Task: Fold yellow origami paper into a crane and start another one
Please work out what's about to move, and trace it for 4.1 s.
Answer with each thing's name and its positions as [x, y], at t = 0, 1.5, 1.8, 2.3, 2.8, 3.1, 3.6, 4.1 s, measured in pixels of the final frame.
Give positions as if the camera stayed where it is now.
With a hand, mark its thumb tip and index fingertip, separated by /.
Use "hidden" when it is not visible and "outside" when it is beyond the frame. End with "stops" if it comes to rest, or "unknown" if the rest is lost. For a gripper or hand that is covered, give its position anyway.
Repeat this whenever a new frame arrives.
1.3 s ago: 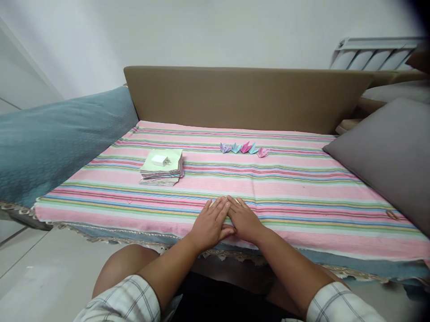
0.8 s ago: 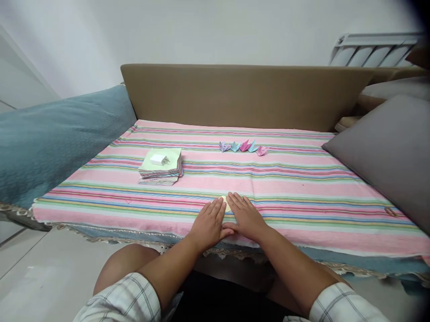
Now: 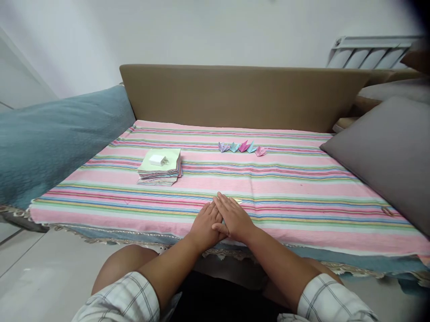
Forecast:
yellow origami paper: [232, 201] [223, 206] [223, 206] [224, 204] [225, 204] [225, 203] [225, 203] [229, 203]
right hand: [211, 227]/[214, 197] [228, 205]/[221, 198] [229, 205]/[222, 201] [226, 205]/[224, 200] [227, 203]/[225, 198] [229, 205]/[224, 198] [231, 208]/[224, 202] [239, 214]/[239, 202]

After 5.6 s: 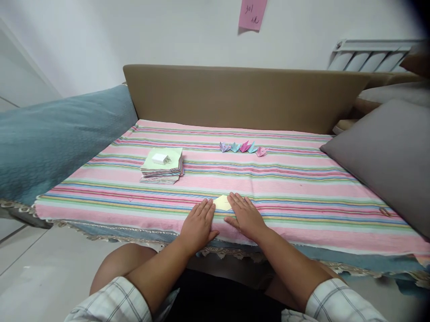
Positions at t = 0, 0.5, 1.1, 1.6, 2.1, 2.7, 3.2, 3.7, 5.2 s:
left hand: [218, 232]/[217, 206] [234, 219]/[232, 197] [234, 228]/[224, 201] [225, 227]/[218, 202] [248, 224]/[240, 198] [231, 226]/[223, 201] [221, 220]/[218, 201] [223, 212]/[224, 208] [221, 206]/[218, 208]
right hand: [223, 219]/[227, 197] [226, 219]/[226, 198] [227, 224]/[228, 197] [228, 222]/[235, 196] [238, 218]/[234, 197] [229, 222]/[235, 196] [232, 208]/[235, 194] [230, 210]/[227, 207] [229, 205]/[230, 204]

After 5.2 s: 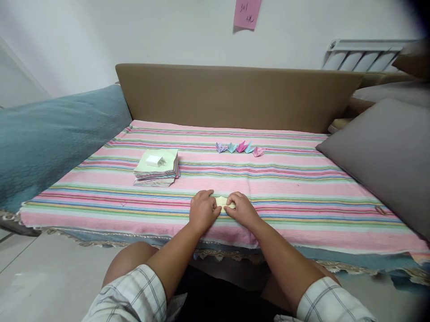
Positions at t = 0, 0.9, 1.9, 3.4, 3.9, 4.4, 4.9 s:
left hand: [219, 208]/[215, 210] [215, 208]/[222, 207] [218, 212]/[224, 206] [222, 211]/[220, 216] [223, 210]/[221, 215] [222, 210]/[220, 214] [219, 209]/[225, 213]

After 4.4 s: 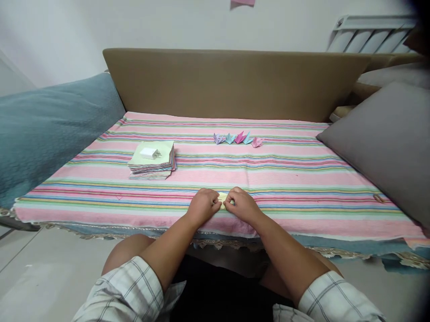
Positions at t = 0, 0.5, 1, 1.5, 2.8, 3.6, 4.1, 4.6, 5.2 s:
left hand: [219, 202]/[216, 206] [216, 201]/[222, 204] [216, 205]/[224, 204] [220, 205]/[219, 205] [217, 203]/[224, 204] [212, 212]/[223, 204] stops
right hand: [226, 202]/[228, 204] [229, 202]/[225, 196] [231, 203]/[227, 198] [229, 205]/[228, 207] [228, 202]/[219, 196] [228, 200]/[220, 198] [218, 221]/[216, 198] [226, 220]/[220, 198] [227, 210]/[220, 198]

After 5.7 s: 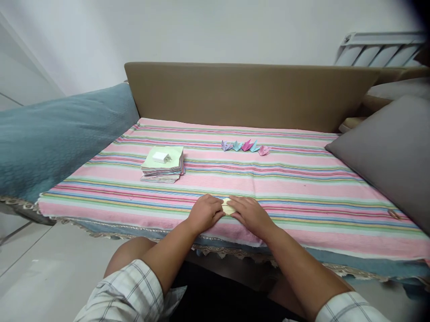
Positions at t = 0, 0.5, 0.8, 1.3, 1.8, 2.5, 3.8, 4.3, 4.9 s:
left hand: [225, 212]/[223, 213] [226, 213]/[226, 208] [226, 208]/[225, 208] [227, 208]/[227, 202] [223, 204]/[226, 202] [222, 202]/[226, 194] [231, 226]/[233, 208] [229, 214]/[229, 208] [228, 209]/[227, 205]
right hand: [231, 213]/[227, 204] [232, 212]/[226, 208] [230, 210]/[227, 207] [232, 205]/[230, 205] [232, 204]/[229, 204] [234, 203]/[234, 206] [242, 193]/[241, 194] [235, 206]/[231, 207] [235, 209]/[233, 209]

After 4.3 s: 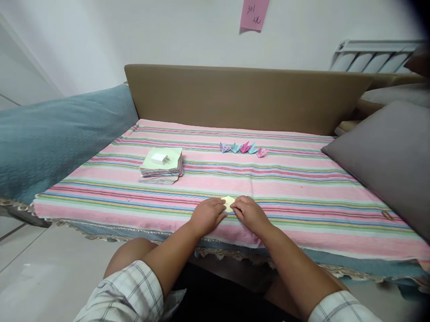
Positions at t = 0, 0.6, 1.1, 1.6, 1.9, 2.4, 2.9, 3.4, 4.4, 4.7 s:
left hand: [227, 215]/[227, 210] [226, 210]/[225, 207] [225, 206]/[223, 209] [226, 207]/[222, 209] [225, 206]/[222, 210] [224, 206]/[221, 210] [225, 206]/[221, 210] [225, 207]/[222, 210] [220, 208]/[228, 208] [219, 209]/[226, 208]

